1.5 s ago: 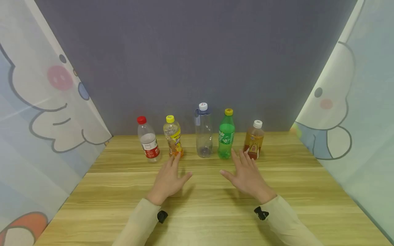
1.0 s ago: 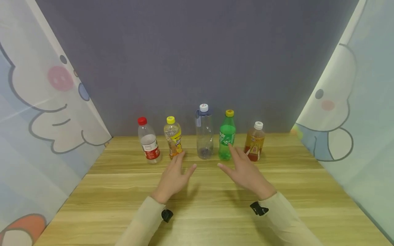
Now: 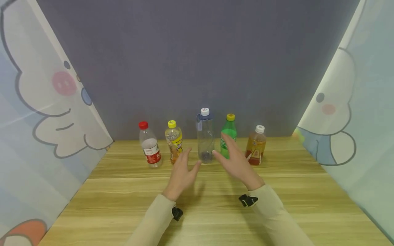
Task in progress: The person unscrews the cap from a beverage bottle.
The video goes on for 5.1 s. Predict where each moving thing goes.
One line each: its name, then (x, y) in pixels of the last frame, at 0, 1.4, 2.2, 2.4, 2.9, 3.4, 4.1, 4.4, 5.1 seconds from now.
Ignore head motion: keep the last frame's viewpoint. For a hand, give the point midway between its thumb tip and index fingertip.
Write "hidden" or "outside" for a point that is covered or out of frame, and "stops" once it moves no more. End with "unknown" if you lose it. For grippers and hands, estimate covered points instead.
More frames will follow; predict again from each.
clear empty plastic bottle with blue neck: (206, 138) (206, 138) (206, 137) (206, 136) (205, 140) (206, 145) stops
white bottle cap: (205, 111) (205, 111) (205, 111) (204, 111) (205, 114) (207, 118) (213, 121) (216, 121) (221, 122)
left hand: (194, 156) (199, 153) (200, 153) (199, 153) (197, 153) (199, 152) (202, 155) stops
right hand: (218, 142) (208, 123) (205, 117) (206, 118) (206, 120) (208, 125) (212, 128) (215, 129) (219, 131)

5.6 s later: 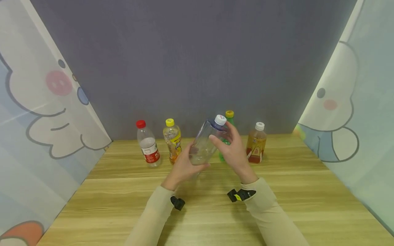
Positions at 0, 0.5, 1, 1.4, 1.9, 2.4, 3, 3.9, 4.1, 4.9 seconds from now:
clear empty plastic bottle with blue neck: (206, 144) (205, 144) (205, 145) (205, 146) (207, 147) (208, 149) (211, 152) stops
white bottle cap: (220, 120) (222, 121) (223, 122) (224, 124) (228, 127) (230, 130) hidden hidden hidden hidden
left hand: (202, 154) (201, 155) (201, 155) (201, 156) (202, 158) (202, 159) (203, 162) stops
right hand: (217, 128) (218, 130) (222, 130) (224, 129) (229, 128) (231, 128) (236, 132) (234, 133) (233, 134) (231, 135)

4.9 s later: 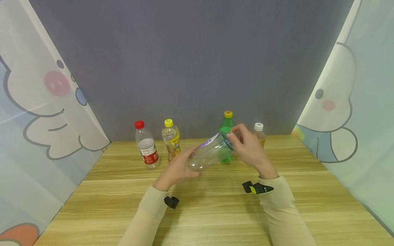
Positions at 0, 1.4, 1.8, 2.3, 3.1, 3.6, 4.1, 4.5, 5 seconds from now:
right hand: (230, 136) (233, 145) (230, 144) (231, 136) (231, 139) stops

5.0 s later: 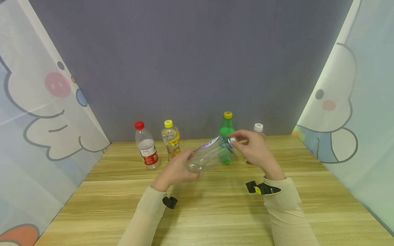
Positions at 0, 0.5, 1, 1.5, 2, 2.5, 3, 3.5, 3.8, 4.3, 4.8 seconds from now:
clear empty plastic bottle with blue neck: (207, 154) (207, 155) (207, 155) (206, 152) (203, 149) (200, 145) (198, 143) (196, 143) (199, 143) (198, 139) (199, 138)
white bottle cap: (233, 141) (233, 142) (233, 140) (237, 135) (239, 134) (235, 136) (234, 141) (235, 149) (236, 157) (237, 164) (235, 173)
left hand: (198, 165) (199, 165) (198, 164) (196, 163) (195, 159) (195, 156) (195, 153) (195, 152) (197, 152) (198, 149) (200, 147)
right hand: (231, 140) (231, 140) (232, 138) (236, 134) (238, 133) (235, 135) (233, 141) (235, 150) (235, 158) (235, 166) (234, 177)

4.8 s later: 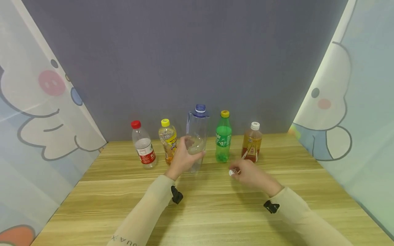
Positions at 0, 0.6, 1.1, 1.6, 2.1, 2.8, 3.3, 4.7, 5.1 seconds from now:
white bottle cap: (232, 172) (232, 185) (233, 193) (234, 198) (232, 202) stops
right hand: (231, 175) (232, 190) (233, 201) (235, 207) (234, 213) (231, 214) (226, 199) (222, 153) (224, 140)

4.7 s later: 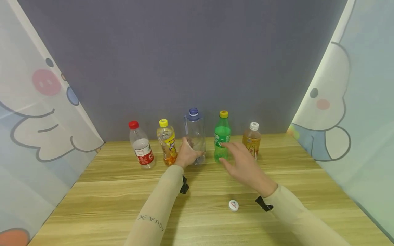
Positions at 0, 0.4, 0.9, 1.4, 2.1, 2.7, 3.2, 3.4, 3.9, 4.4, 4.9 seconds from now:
left hand: (197, 148) (197, 147) (197, 147) (197, 147) (197, 147) (197, 147) (198, 147) (198, 147) (195, 150) (195, 156) (196, 161)
right hand: (221, 154) (223, 141) (226, 129) (226, 125) (222, 126) (220, 127) (220, 127) (220, 127) (220, 127) (221, 129) (220, 131)

